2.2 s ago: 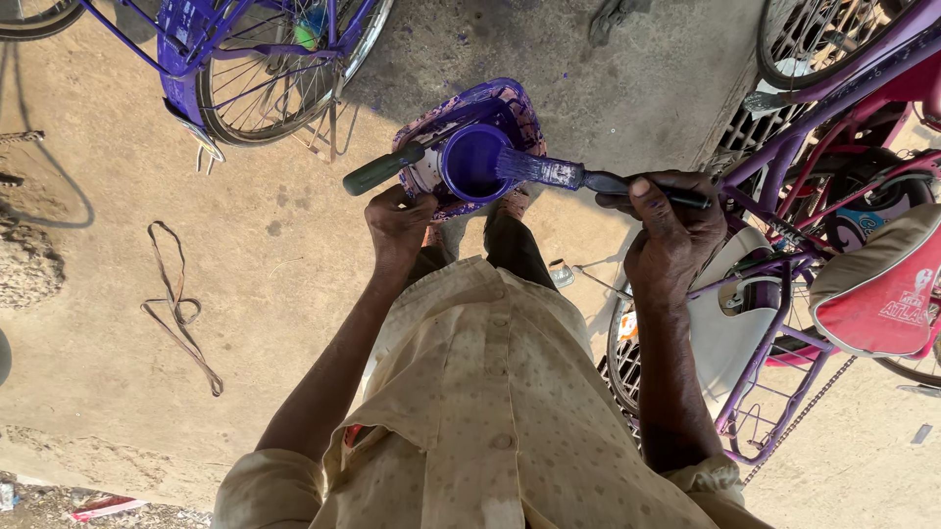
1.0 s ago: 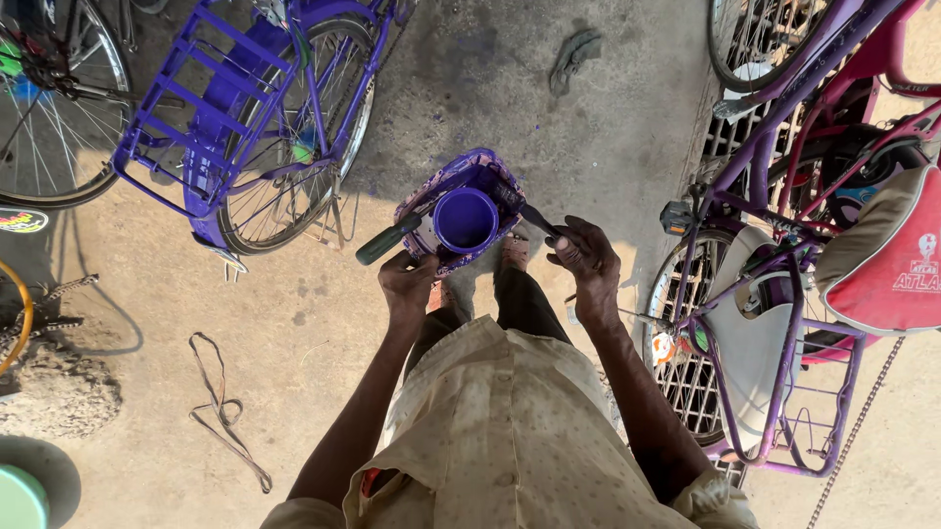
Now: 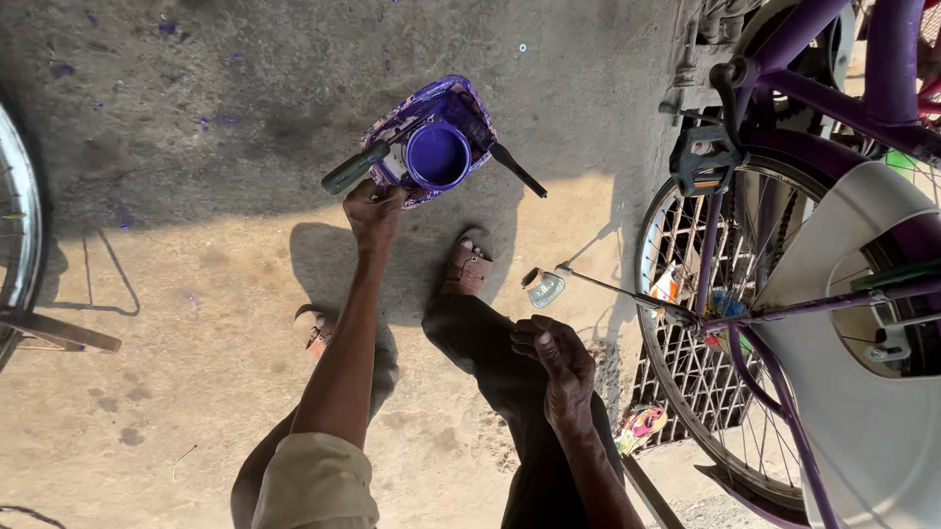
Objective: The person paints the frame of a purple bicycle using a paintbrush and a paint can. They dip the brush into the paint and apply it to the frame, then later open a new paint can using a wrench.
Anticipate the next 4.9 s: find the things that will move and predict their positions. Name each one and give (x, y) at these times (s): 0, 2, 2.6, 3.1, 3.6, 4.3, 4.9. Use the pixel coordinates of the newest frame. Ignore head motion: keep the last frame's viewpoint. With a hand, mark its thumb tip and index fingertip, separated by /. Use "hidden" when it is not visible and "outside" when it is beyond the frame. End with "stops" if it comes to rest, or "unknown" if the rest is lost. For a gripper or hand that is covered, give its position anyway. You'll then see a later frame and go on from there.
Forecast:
paint-stained tray with purple paint can: (431, 143) (481, 105) (481, 105) (481, 105) (481, 105) (481, 105) hidden
black-handled paintbrush: (504, 157) hidden (540, 143) (540, 143) (540, 143) hidden hidden
grey-green rag: hidden outside (370, 145) (342, 206) (155, 283) hidden hidden
left hand: (399, 190)/(398, 192) (342, 231)/(318, 187) (309, 145)/(298, 130) (293, 233)/(279, 211) outside unknown
right hand: (546, 334)/(533, 320) outside (364, 181)/(363, 173) (372, 264)/(350, 248) (232, 158)/(230, 126) unknown

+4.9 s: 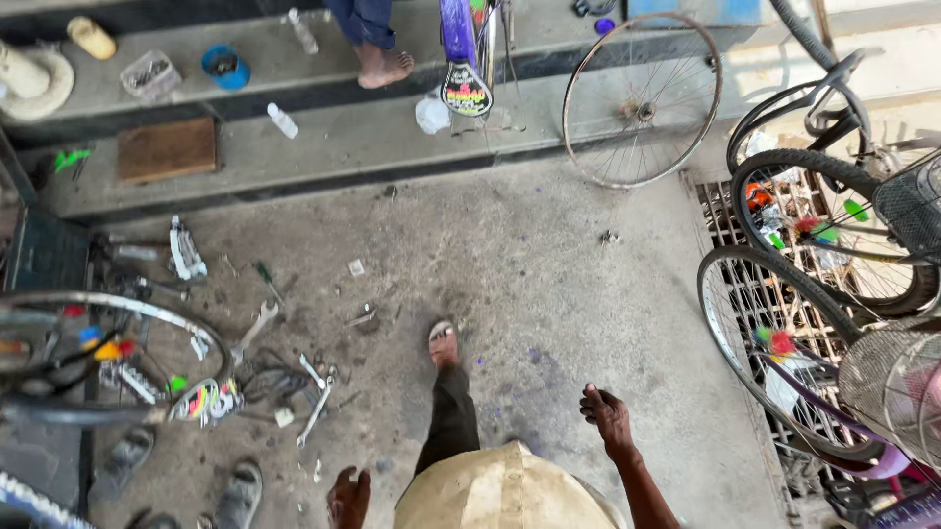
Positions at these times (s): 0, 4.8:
left hand: (378, 456)/(359, 454) (413, 223)/(403, 219)

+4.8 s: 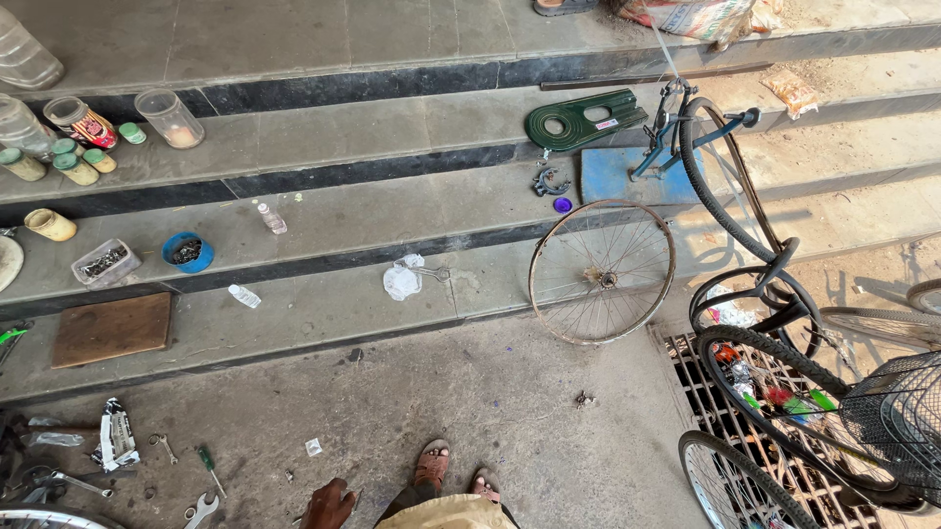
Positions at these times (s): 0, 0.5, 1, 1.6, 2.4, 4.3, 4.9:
left hand: (366, 481)/(356, 474) (371, 473)/(359, 467) (378, 469)/(366, 460) (382, 462)/(374, 451) (361, 435)/(355, 426) outside outside

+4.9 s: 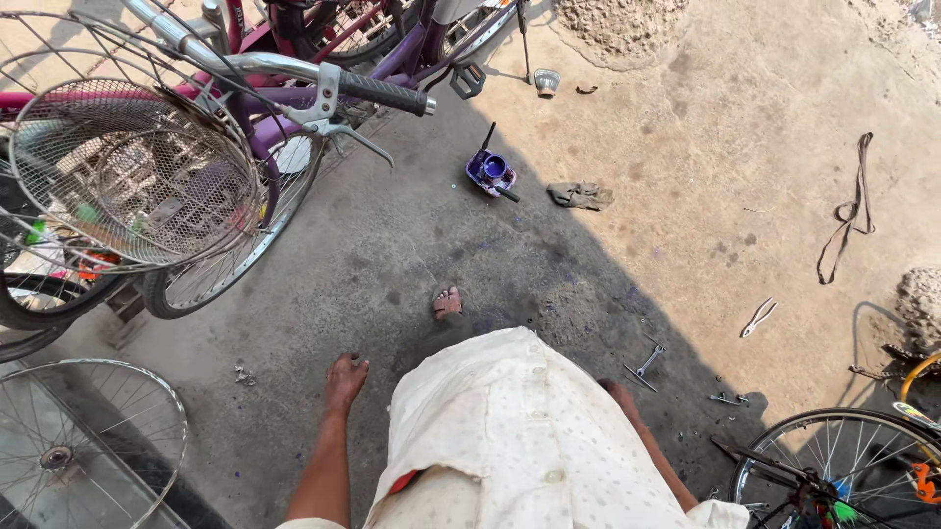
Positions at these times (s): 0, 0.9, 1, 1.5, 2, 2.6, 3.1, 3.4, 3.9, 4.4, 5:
left hand: (369, 357)/(356, 348) (522, 326)/(509, 332) (550, 331)/(537, 336) (598, 322)/(586, 326) (690, 359)/(679, 365) (772, 231)/(764, 241) (723, 271)/(720, 282) (720, 263)/(714, 274) (764, 240)/(760, 249) (739, 245)/(732, 251) (614, 227)/(607, 233)
right hand: (577, 378)/(580, 373) (690, 124)/(689, 131) (691, 94)/(689, 102) (682, 136)/(676, 133) (720, 110)/(718, 113) (610, 85)/(607, 85) (640, 130)/(630, 135) (619, 152)/(609, 153) (635, 174)/(623, 175) (601, 134)/(592, 137) (580, 137)/(581, 138)

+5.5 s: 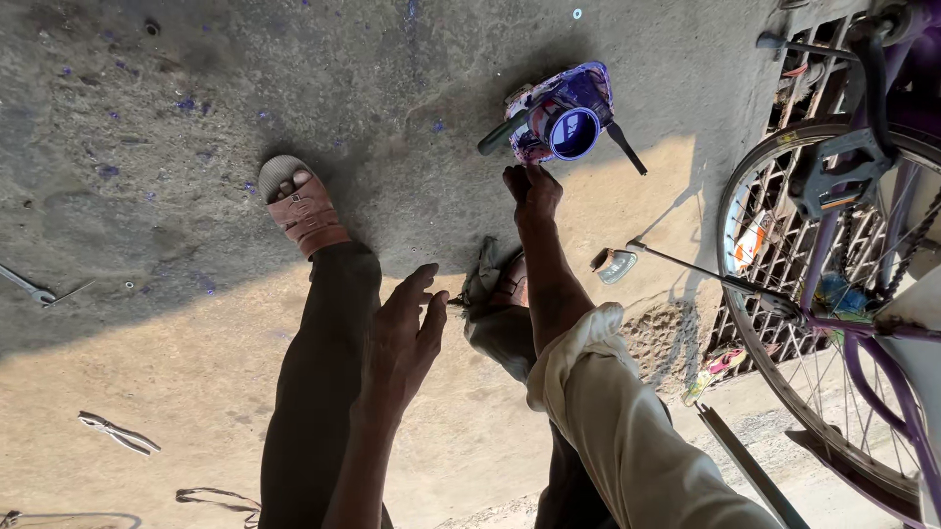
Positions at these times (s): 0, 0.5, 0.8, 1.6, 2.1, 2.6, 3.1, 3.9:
paint-stained tray with purple paint can: (560, 116) (562, 114) (564, 115) (566, 115) (533, 122) (357, 168) hidden hidden
black-handled paintbrush: (620, 141) (620, 141) (620, 141) (620, 138) (598, 127) (504, 59) hidden hidden
left hand: (442, 301)/(430, 272) (436, 295)/(424, 264) (427, 294)/(417, 264) (529, 84)/(523, 84) (486, 105)/(489, 100) (301, 157)/(299, 148) unknown
right hand: (534, 161)/(526, 162) (541, 153)/(539, 150) (543, 154)/(540, 152) (576, 149)/(580, 139) (561, 154)/(561, 141) (482, 159)/(458, 130) unknown

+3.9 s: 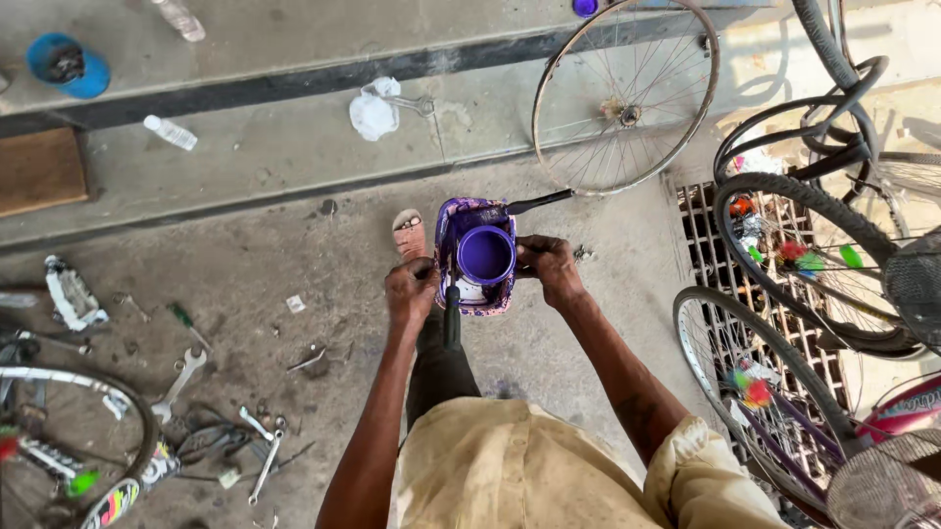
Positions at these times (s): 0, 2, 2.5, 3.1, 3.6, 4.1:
paint-stained tray with purple paint can: (476, 257) outside stops
black-handled paintbrush: (526, 204) outside stops
round purple and gold paint can lid: (585, 6) (585, 6) outside outside outside outside
left hand: (439, 266)/(435, 259) outside outside stops

